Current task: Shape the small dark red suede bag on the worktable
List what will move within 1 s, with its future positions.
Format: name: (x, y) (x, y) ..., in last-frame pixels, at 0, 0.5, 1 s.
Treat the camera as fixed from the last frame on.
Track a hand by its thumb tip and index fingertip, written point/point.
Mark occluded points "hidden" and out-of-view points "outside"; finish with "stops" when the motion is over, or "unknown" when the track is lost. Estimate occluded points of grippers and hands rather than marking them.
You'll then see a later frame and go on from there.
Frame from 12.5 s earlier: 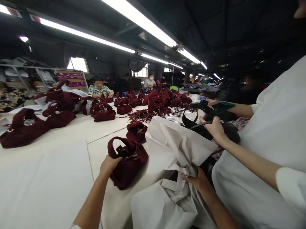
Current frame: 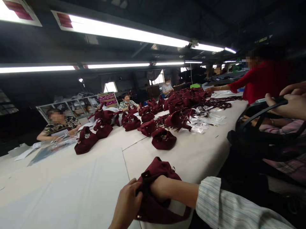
small dark red suede bag: (160, 191) (156, 198) (153, 195)
left hand: (137, 191)/(142, 194) (143, 178)/(148, 164) (152, 173)/(155, 163)
right hand: (153, 198)/(154, 196) (163, 171)/(152, 172) (162, 175)/(165, 163)

